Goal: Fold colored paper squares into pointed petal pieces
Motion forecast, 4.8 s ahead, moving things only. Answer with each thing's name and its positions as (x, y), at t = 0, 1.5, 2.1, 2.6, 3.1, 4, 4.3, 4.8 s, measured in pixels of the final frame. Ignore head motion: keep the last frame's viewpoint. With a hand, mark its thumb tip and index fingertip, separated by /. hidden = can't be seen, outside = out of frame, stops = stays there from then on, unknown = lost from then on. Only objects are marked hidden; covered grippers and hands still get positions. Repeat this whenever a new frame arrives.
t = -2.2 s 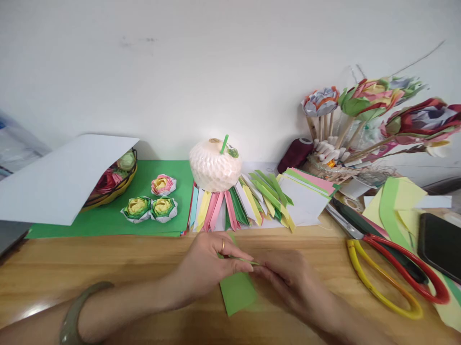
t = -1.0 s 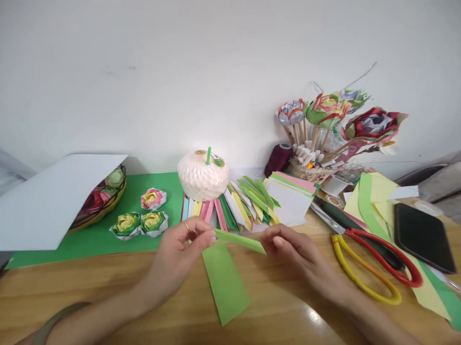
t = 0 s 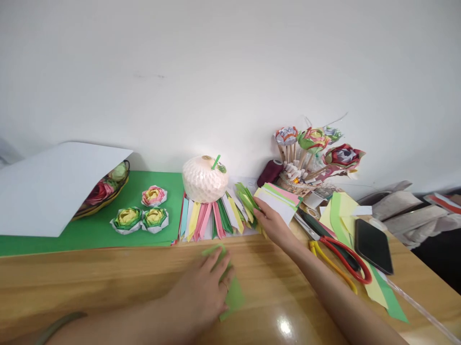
light green paper sheet with creases: (228, 286) (231, 248) (235, 256) (241, 256) (242, 254) (237, 259) stops
flat light green paper sheet: (229, 287) (232, 249) (235, 258) (248, 269) (274, 210) (269, 219) stops
left hand: (228, 306)/(233, 270) (214, 257)/(216, 256) (218, 248)/(217, 254) (224, 239)/(221, 254) (218, 245)/(228, 247) (221, 264)/(220, 274) (212, 264)/(216, 260) (212, 260)/(212, 265)

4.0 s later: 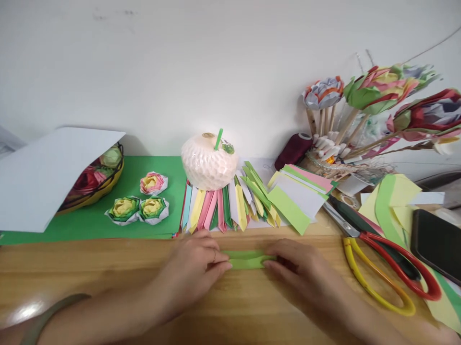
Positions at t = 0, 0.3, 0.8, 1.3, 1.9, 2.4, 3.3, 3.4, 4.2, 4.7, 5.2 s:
light green paper sheet with creases: (246, 260) (245, 261) (247, 260) (248, 259) (253, 259) (247, 257) (244, 261) (244, 261) (244, 261) (253, 264) (261, 261)
left hand: (227, 261)/(227, 271) (219, 259)/(223, 254) (218, 255)/(218, 260) (219, 253)/(219, 262) (231, 255)/(241, 255) (239, 269)/(246, 259) (210, 278)/(223, 268) (209, 278)/(223, 268) (208, 278)/(223, 265) (210, 273)/(227, 264) (238, 280)/(254, 258)
right hand: (265, 259)/(266, 268) (269, 260)/(262, 252) (274, 258)/(272, 258) (276, 259)/(276, 259) (275, 256)/(276, 259) (238, 343)/(244, 271) (262, 321)/(267, 266) (260, 320)/(265, 265) (276, 320)/(266, 274) (273, 284)/(270, 263) (272, 280)/(265, 261)

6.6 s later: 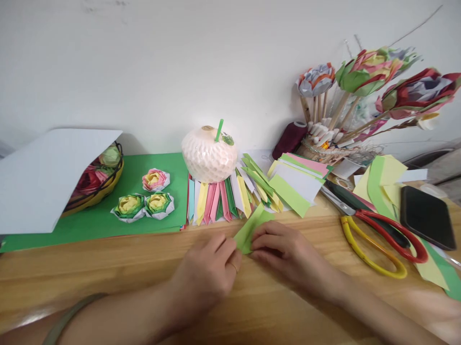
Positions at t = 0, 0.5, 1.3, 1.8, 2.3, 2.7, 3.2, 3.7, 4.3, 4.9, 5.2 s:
light green paper sheet with creases: (251, 231) (251, 233) (251, 234) (252, 241) (270, 270) stops
left hand: (238, 251)/(233, 260) (242, 262)/(241, 261) (242, 256)/(242, 258) (237, 250)/(239, 242) (243, 258)/(247, 247) (243, 257)/(250, 248) (246, 252)/(250, 245) (241, 255)/(249, 244) stops
right hand: (253, 249)/(251, 257) (256, 242)/(257, 252) (257, 241)/(257, 248) (261, 271)/(247, 269) (261, 236)/(259, 235) (260, 236)/(256, 239) (263, 246)/(254, 244) (265, 246)/(257, 248) (272, 245)/(258, 246) (271, 245)/(255, 239) (286, 249)/(280, 258)

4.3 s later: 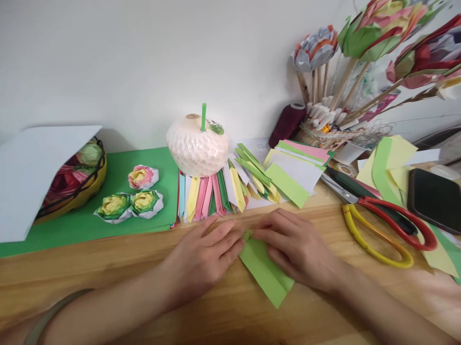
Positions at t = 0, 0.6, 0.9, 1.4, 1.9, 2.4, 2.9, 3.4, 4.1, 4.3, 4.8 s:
light green paper sheet with creases: (265, 268) (266, 266) (264, 267) (255, 237) (251, 233) (248, 233) (248, 231) (251, 234) (256, 267) (259, 278) (259, 271)
left hand: (234, 253)/(247, 241) (234, 253)/(246, 242) (231, 251)/(245, 240) (239, 269)/(250, 263) (241, 264)/(244, 262) (237, 266)/(242, 262) (241, 266)/(241, 262) (237, 260)/(236, 256) (235, 248)/(236, 245) (237, 255)/(239, 252) (234, 257)/(245, 247)
right hand: (267, 239)/(253, 241) (266, 240)/(249, 234) (283, 243)/(275, 252) (265, 249)/(263, 260) (258, 249)/(257, 258) (258, 245)/(260, 255) (259, 244)/(260, 249) (261, 265)/(244, 258) (263, 242)/(264, 251) (258, 246)/(263, 250) (257, 238)/(255, 242)

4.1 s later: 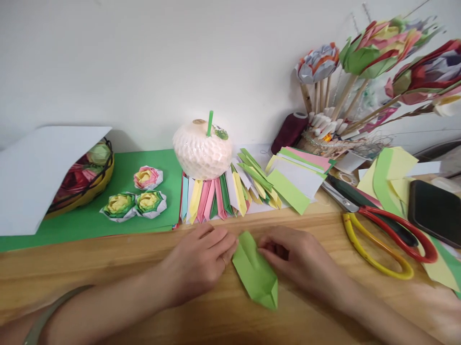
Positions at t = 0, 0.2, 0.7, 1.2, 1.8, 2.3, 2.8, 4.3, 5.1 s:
light green paper sheet with creases: (255, 271) (257, 282) (257, 275) (255, 276) (253, 276) (254, 278) (254, 277) (259, 259) (245, 236)
left hand: (235, 252)/(235, 248) (237, 258)/(238, 256) (233, 260)/(245, 251) (233, 257)/(243, 248) (233, 258)/(244, 246) (232, 260)/(243, 246) (231, 256)/(243, 247) (237, 264)/(239, 262) (229, 245)/(232, 246)
right hand: (262, 247)/(263, 256) (257, 251)/(262, 255) (257, 243)/(254, 246) (256, 251)/(250, 251) (256, 255)/(252, 259) (256, 256)/(254, 262) (254, 255)/(254, 261) (286, 254)/(278, 252) (268, 247)/(262, 247)

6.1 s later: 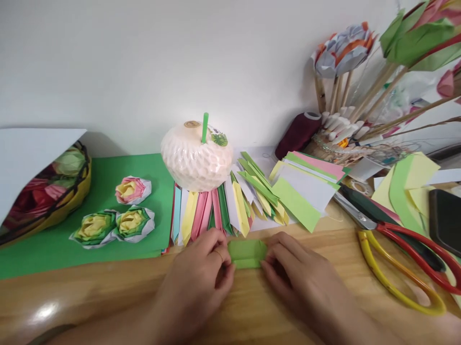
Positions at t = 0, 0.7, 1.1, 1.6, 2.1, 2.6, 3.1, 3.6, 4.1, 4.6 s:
light green paper sheet with creases: (246, 253) (247, 254) (248, 253) (249, 257) (248, 261) (234, 306) (246, 269) (247, 268) (247, 266) (246, 261)
left hand: (225, 259)/(227, 268) (224, 256)/(226, 268) (244, 268)/(242, 265) (230, 288)/(238, 271) (225, 274)/(226, 271) (238, 278)/(244, 269) (223, 260)/(229, 267) (228, 263)/(229, 264) (226, 269)/(231, 271) (229, 264)/(228, 271)
right hand: (271, 257)/(270, 269) (273, 257)/(270, 267) (277, 281)/(254, 270) (291, 284)/(266, 272) (294, 289)/(269, 284) (264, 296)/(240, 273) (277, 281)/(263, 266) (272, 278)/(258, 269) (271, 278)/(261, 273) (272, 267)/(266, 272)

